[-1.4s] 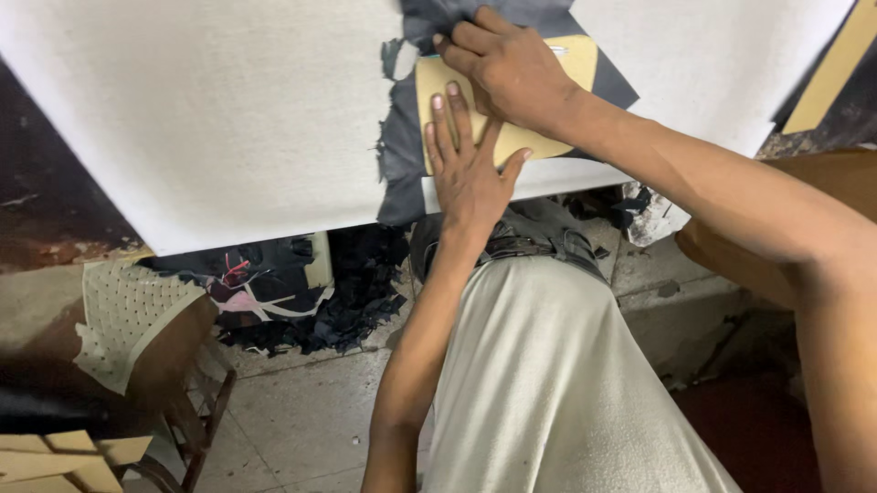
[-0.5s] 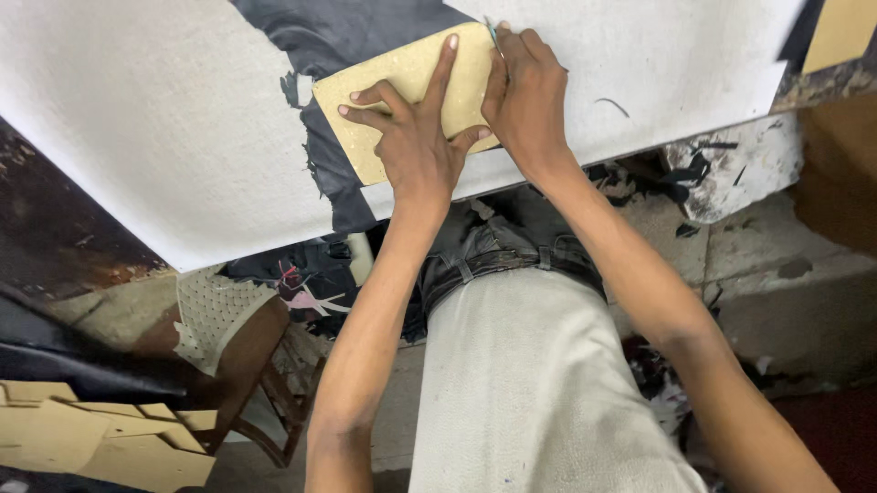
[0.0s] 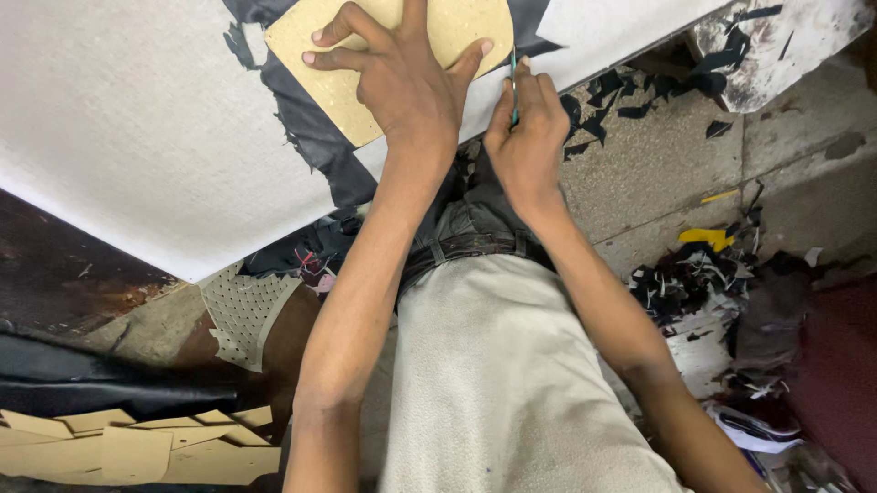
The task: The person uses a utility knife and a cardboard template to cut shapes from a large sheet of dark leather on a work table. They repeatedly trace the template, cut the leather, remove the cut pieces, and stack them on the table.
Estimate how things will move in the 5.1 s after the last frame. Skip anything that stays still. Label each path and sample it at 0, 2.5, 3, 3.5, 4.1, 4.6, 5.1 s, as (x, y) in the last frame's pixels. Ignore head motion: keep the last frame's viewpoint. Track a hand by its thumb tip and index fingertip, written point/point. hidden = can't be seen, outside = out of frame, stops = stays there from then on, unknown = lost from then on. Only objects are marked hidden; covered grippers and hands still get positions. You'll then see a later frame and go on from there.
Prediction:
teal utility knife: (514, 90) hidden hidden (547, 5) outside outside outside
rounded cardboard template: (388, 48) (388, 48) (388, 48) (388, 48) (274, 67) outside outside
left hand: (486, 41)/outside (415, 45)/(392, 17) (398, 71)/(370, 52) (435, 89)/(404, 76) (230, 92)/(168, 81) (64, 456)/(116, 446) (205, 49)/(178, 28)
right hand: (510, 85)/(516, 61) (460, 115)/(410, 99) outside (563, 17)/(543, 8) outside outside outside

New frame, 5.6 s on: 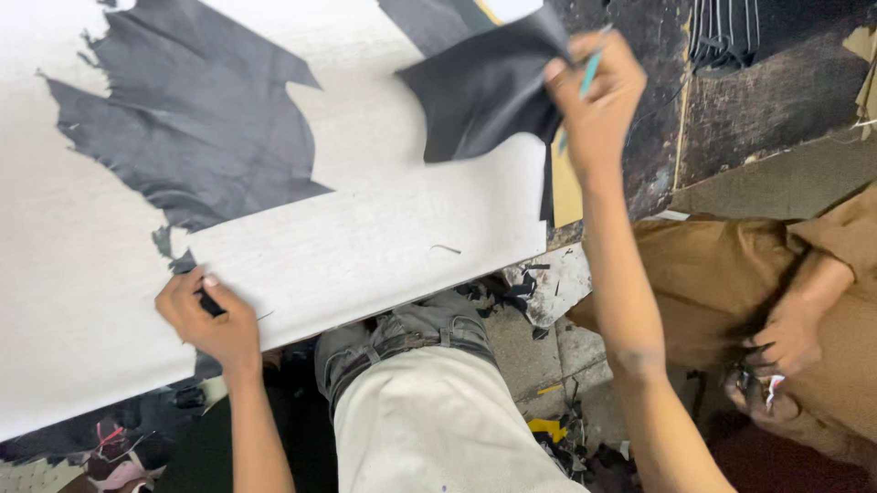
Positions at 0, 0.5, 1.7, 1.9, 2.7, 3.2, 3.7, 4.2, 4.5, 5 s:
teal utility knife: (591, 71) outside (361, 150) (363, 160) (414, 203) hidden hidden hidden (432, 193) (420, 247)
dark leather sheet: (192, 116) (186, 139) (267, 223) (266, 229) (336, 230) (310, 236) (330, 200) stops
left hand: (209, 281)/(204, 272) (192, 286)/(170, 284) (238, 244)/(241, 257) (224, 268)/(227, 281) (369, 244)/(352, 200) (418, 227)/(393, 183) (270, 252)/(234, 218) (263, 267)/(241, 225) (260, 276)/(249, 232) (259, 273)/(248, 231)
right hand: (549, 62)/(569, 56) outside (339, 147)/(366, 156) (347, 159)/(370, 166) (397, 194)/(414, 207) (557, 99)/(549, 101) unknown

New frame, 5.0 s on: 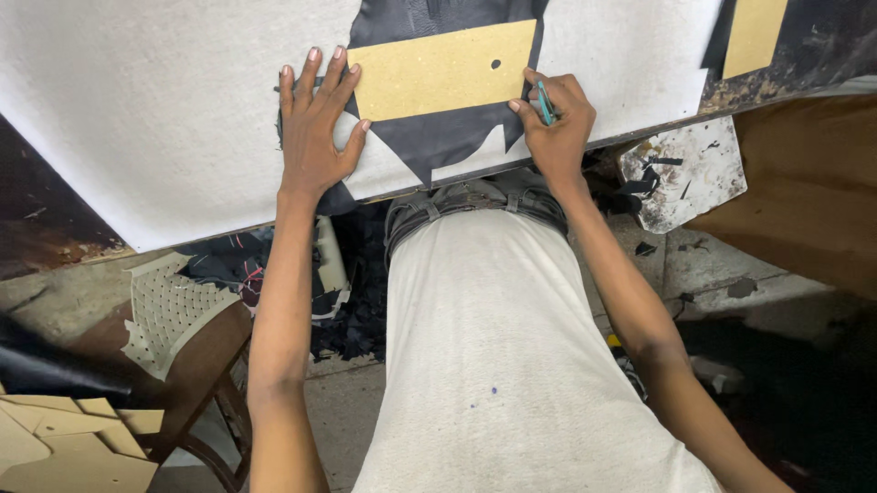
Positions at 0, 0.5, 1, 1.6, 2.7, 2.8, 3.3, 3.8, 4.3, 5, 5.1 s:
teal utility knife: (544, 103) (548, 107) (552, 105) (400, 40) (565, 86) (555, 104) (539, 76) (517, 148) (575, 161) (392, 116) (392, 118)
left hand: (367, 120)/(357, 70) (369, 123)/(364, 75) (372, 119)/(370, 71) (500, 149)/(479, 98) (470, 121)/(484, 73) (475, 117)/(495, 70) (487, 115)/(511, 75) (490, 119)/(514, 83) (490, 112)/(504, 69) (410, 106)/(431, 52) (410, 106)/(431, 52)
right hand: (516, 106)/(528, 78) (519, 107)/(528, 102) (523, 102)/(533, 94) (432, 60)/(400, 28) (563, 64)/(564, 42) (555, 73)/(557, 48) (532, 72)/(544, 47) (515, 150)/(525, 126) (592, 168)/(576, 151) (430, 126)/(393, 109) (426, 124)/(392, 108)

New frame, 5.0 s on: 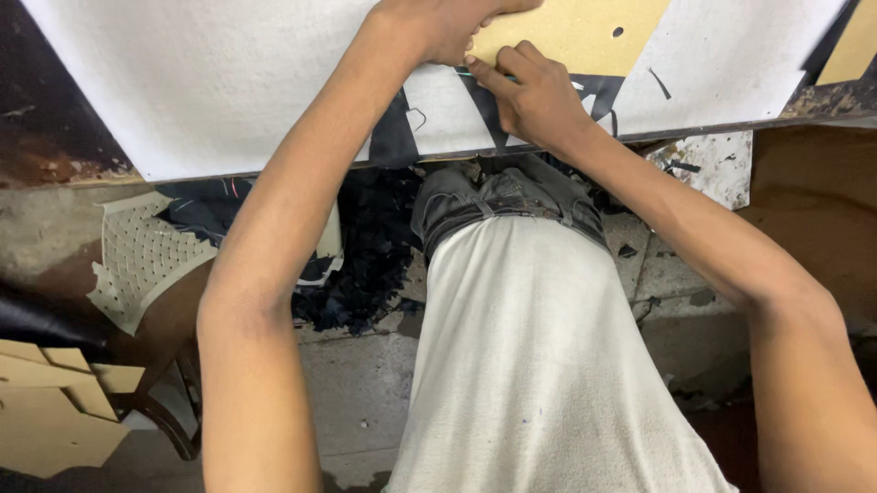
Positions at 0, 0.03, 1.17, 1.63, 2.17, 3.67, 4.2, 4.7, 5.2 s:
teal utility knife: (466, 71) (465, 72) (717, 19) hidden hidden (625, 82) (638, 76) (641, 78) outside
long cardboard template with hole: (569, 34) (569, 34) (581, 23) outside hidden outside stops
dark gray-green strip template: hidden hidden hidden hidden hidden (575, 27) (561, 24) (553, 22) (553, 22)
left hand: (482, 64)/(520, 6) (482, 64)/(520, 6) (519, 83)/outside outside outside (473, 35)/(502, 2) (518, 101)/(518, 48) (519, 101)/(521, 51) (539, 99)/(542, 45)
right hand: (503, 89)/(472, 63) (498, 87)/(470, 61) (714, 30)/(710, 10) unknown

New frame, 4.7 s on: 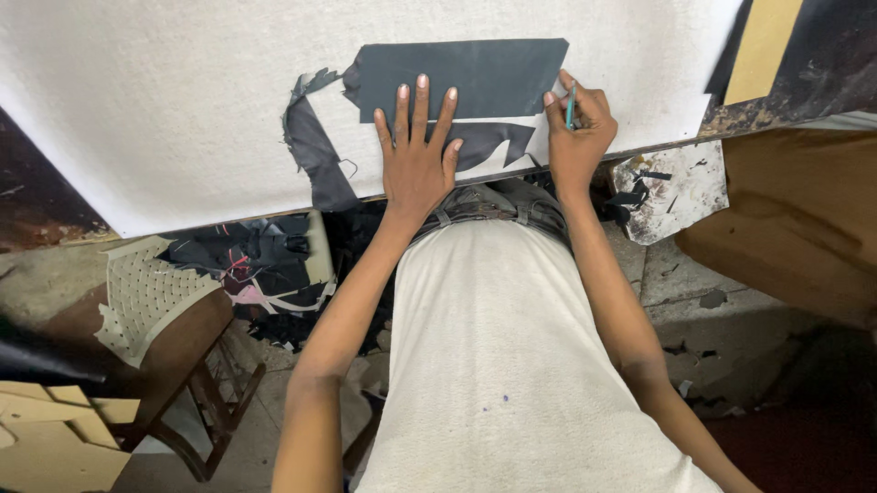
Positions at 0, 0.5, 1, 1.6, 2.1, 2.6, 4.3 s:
teal utility knife: (570, 107) (451, 24) (395, 95) (401, 55) outside (582, 157) outside
dark gray-green strip template: (462, 79) (462, 79) (462, 79) (462, 79) (473, 72) outside outside
cut leather strip: hidden hidden hidden hidden hidden (513, 89) outside
left hand: (458, 138)/(453, 94) (477, 134)/(470, 88) (503, 130)/(490, 81) (505, 134)/(491, 88) (482, 105)/(470, 60) (496, 89)/(489, 79) unknown
right hand: (546, 98)/(561, 74) (488, 46)/(460, 17) (433, 76)/(388, 80) (437, 47)/(413, 56) outside (556, 147)/(571, 133) outside

